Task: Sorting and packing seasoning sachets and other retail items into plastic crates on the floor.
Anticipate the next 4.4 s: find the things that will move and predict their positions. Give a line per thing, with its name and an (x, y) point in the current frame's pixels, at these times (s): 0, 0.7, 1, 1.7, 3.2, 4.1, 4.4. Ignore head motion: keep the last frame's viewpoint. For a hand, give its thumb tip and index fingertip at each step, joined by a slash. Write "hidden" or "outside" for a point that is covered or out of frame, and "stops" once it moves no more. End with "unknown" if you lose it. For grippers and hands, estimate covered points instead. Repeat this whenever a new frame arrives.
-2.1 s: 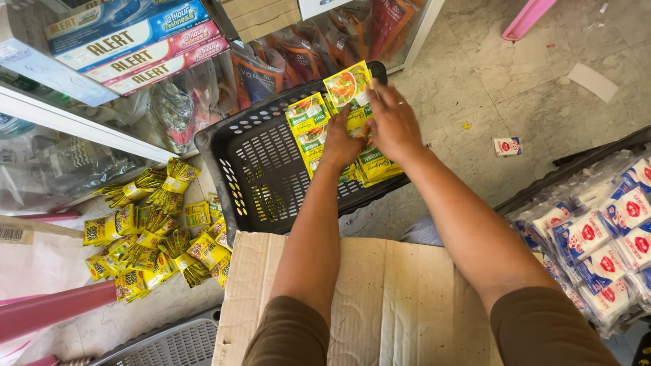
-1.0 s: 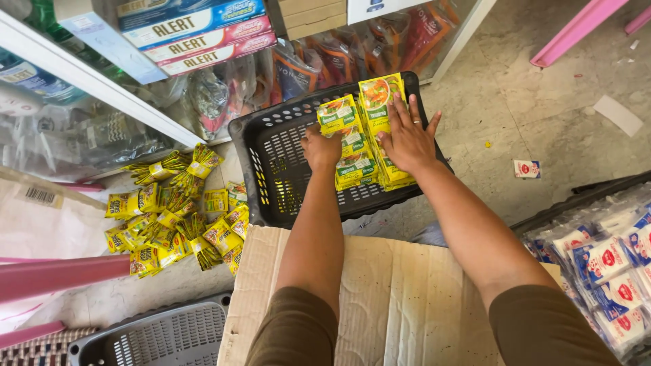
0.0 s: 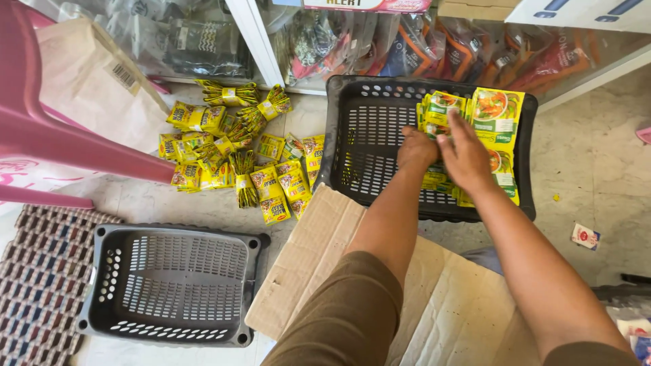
stack of yellow-green Knorr sachets: (440, 134) (424, 141) (457, 126) (522, 133) (499, 150) (509, 137) (509, 137)
left hand: (444, 138)/(407, 135) (428, 136)/(401, 126) (459, 118)/(416, 110) (514, 135)/(494, 102) (504, 154)/(483, 125) (379, 85)/(381, 71) (249, 142)/(244, 138)
right hand: (443, 136)/(455, 109) (433, 134)/(428, 136) (462, 115)/(452, 108) (554, 125)/(554, 108) (537, 142)/(563, 109) (458, 79)/(448, 54) (258, 126)/(253, 113)

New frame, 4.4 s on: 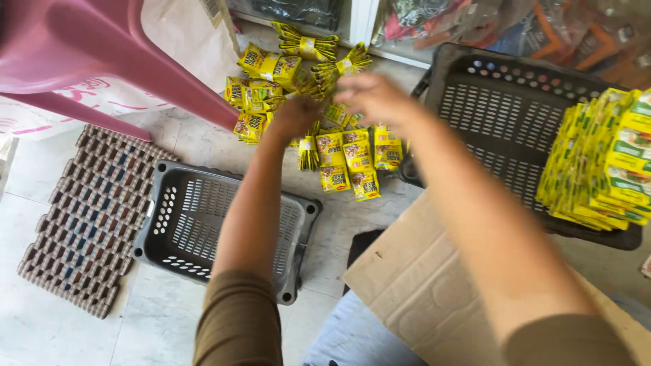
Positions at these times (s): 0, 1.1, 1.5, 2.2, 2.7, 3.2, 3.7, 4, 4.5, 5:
yellow Magic Sarap sachet bundle: (308, 148) (313, 148) (329, 80) (594, 95) (534, 137) (525, 141) (536, 133) (541, 131) (555, 129) (549, 144)
left hand: (325, 113)/(317, 107) (311, 151)/(313, 148) (340, 96)/(339, 81) (628, 120)/(620, 94) (557, 162)/(545, 139) (542, 161)/(533, 136) (556, 156)/(544, 125) (554, 153)/(544, 122) (566, 145)/(543, 116) (548, 42)/(541, 23)
right hand: (349, 100)/(343, 82) (310, 148)/(314, 143) (336, 97)/(339, 81) (622, 121)/(637, 100) (564, 159)/(566, 151) (561, 167)/(556, 150) (571, 169)/(579, 146) (572, 168)/(581, 145) (583, 172)/(594, 143) (607, 111)/(612, 63)

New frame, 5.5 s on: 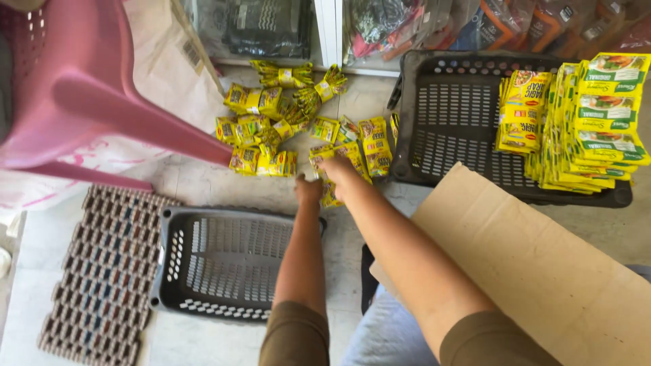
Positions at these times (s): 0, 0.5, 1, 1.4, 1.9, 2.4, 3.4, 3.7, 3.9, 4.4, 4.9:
yellow Magic Sarap sachet bundle: (324, 173) (324, 169) (306, 157) (294, 101) (483, 43) (578, 83) (476, 128) (482, 124) (481, 122) (487, 124) (490, 127)
left hand: (322, 178)/(301, 173) (324, 169)/(305, 167) (307, 158)/(304, 155) (295, 113)/(284, 96) (484, 66)/(497, 22) (581, 95)/(584, 67) (474, 135)/(468, 119) (484, 129)/(472, 113) (484, 129)/(468, 108) (481, 129)/(468, 121) (482, 129)/(456, 112)
right hand: (320, 162)/(327, 160) (332, 171)/(335, 173) (320, 163)/(318, 162) (321, 122)/(309, 107) (542, 83)/(520, 44) (623, 117)/(612, 88) (502, 150)/(492, 145) (503, 155)/(500, 141) (504, 156)/(502, 140) (509, 166)/(509, 149) (523, 180)/(516, 170)

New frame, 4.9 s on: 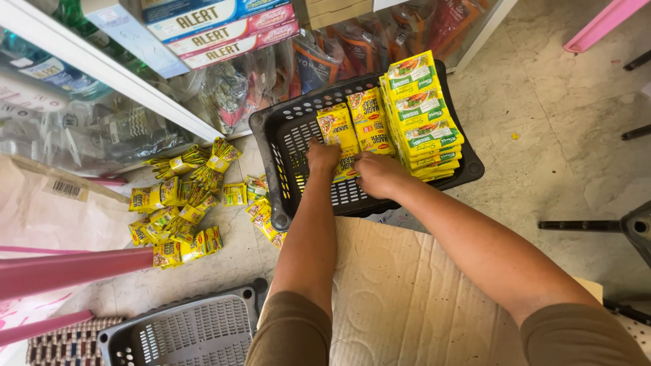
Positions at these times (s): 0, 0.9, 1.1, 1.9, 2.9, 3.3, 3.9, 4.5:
yellow Magic Sarap sachet bundle: (265, 221) (265, 221) (256, 217) (231, 224) (228, 118) (297, 134) (300, 146) (302, 145)
left hand: (336, 144)/(313, 138) (254, 229)/(244, 230) (268, 228)/(260, 233) (249, 232)/(243, 235) (223, 132)/(215, 115) (294, 138)/(294, 127) (297, 154)/(293, 142) (301, 157)/(286, 144)
right hand: (363, 181)/(358, 174) (230, 225)/(236, 220) (246, 226)/(254, 228) (232, 231)/(240, 229) (249, 136)/(241, 102) (313, 139)/(306, 127) (309, 152)/(308, 147) (311, 154)/(314, 146)

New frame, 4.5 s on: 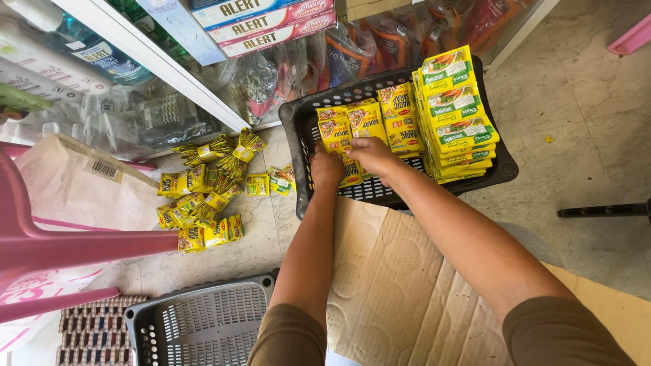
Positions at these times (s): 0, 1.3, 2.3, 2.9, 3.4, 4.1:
yellow Magic Sarap sachet bundle: (290, 188) (290, 188) (277, 192) (245, 204) (213, 188) (367, 93)
left hand: (335, 153)/(320, 139) (261, 181)/(262, 174) (287, 199)/(262, 195) (235, 206)/(239, 198) (206, 202)/(198, 179) (362, 108)/(342, 81)
right hand: (347, 152)/(350, 143) (279, 156)/(275, 143) (272, 186)/(280, 187) (256, 203)/(255, 191) (225, 188)/(225, 176) (379, 101)/(373, 81)

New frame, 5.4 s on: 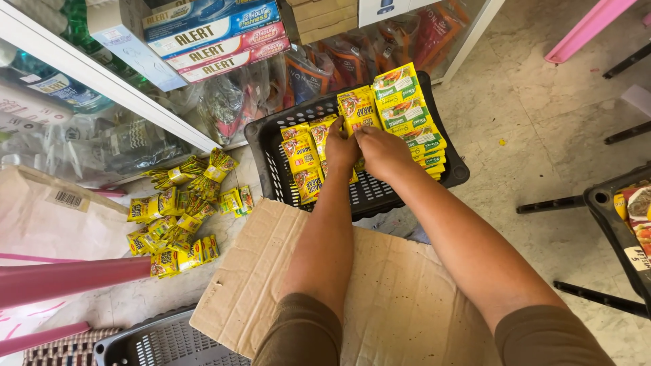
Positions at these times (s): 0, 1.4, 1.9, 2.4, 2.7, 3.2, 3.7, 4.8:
yellow Magic Sarap sachet bundle: (359, 117) (348, 126) stops
yellow Magic Sarap sachet bundle: hidden hidden hidden hidden hidden (252, 215) (207, 224) (292, 108)
brown cardboard sheet: (366, 297) (399, 320) (398, 348) (372, 319) stops
left hand: (358, 131)/(341, 117) (309, 256)/(290, 233) (292, 307)/(280, 284) (252, 211)/(245, 203) (265, 189)/(262, 179) (266, 215)/(259, 207) (204, 233)/(190, 222) (297, 130)/(275, 99)
right hand: (370, 149)/(358, 132) (324, 127)/(310, 116) (275, 195)/(257, 183) (239, 212)/(238, 212) (242, 202)/(245, 202) (239, 211)/(237, 211) (217, 234)/(215, 219) (308, 135)/(313, 88)

